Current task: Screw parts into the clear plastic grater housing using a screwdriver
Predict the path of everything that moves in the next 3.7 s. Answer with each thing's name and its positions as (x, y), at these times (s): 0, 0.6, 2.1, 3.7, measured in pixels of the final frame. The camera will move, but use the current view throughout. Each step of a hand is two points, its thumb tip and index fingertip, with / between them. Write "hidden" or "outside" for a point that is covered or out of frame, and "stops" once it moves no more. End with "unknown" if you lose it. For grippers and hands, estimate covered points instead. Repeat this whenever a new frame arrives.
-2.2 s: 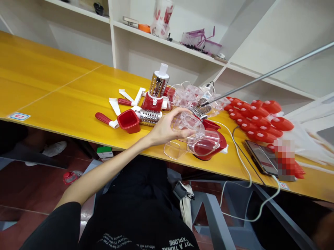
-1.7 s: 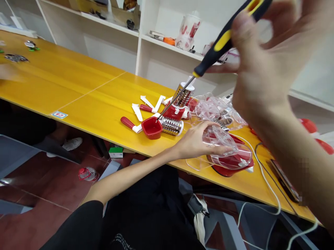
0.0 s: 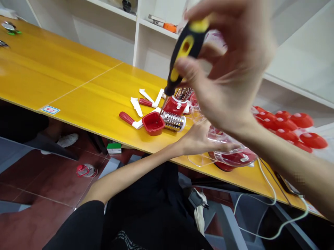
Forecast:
black and yellow screwdriver: (178, 68) (191, 66) (190, 71) (245, 49)
clear plastic grater housing: (220, 144) (222, 143) (221, 149) (231, 147)
left hand: (244, 149)/(229, 124) (244, 148)/(230, 123) (237, 148)/(232, 132) (173, 127)/(176, 117)
right hand: (187, 55)/(194, 17) (205, 54)/(224, 13) (194, 74)/(199, 48) (295, 4)/outside

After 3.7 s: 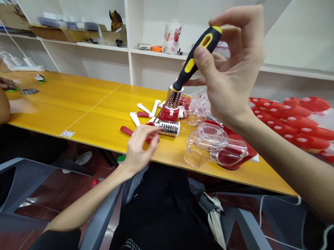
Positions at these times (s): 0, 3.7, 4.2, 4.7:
clear plastic grater housing: (211, 144) (199, 139) (198, 138) (203, 140)
left hand: (160, 133)/(162, 124) (205, 140)/(211, 120) (205, 139)/(208, 119) (203, 145)/(207, 116)

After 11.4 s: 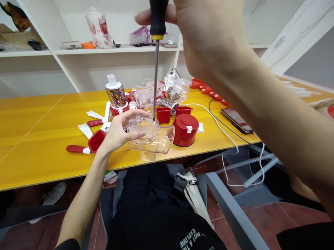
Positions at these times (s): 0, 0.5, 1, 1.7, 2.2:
black and yellow screwdriver: hidden hidden (164, 18) (106, 25) (66, 30)
left hand: (147, 135)/(147, 114) (147, 135)/(147, 113) (141, 127)/(137, 107) (141, 128)/(135, 109) (144, 127)/(138, 111)

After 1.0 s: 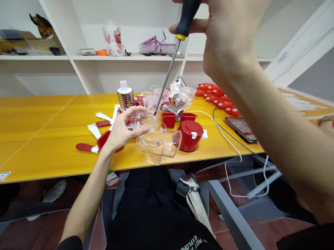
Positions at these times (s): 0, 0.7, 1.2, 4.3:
black and yellow screwdriver: (180, 37) (130, 41) (96, 44) (260, 91)
clear plastic grater housing: (154, 139) (154, 139) (155, 141) (160, 125)
left hand: (151, 129)/(147, 111) (151, 130)/(146, 113) (154, 129)/(148, 114) (158, 123)/(147, 107)

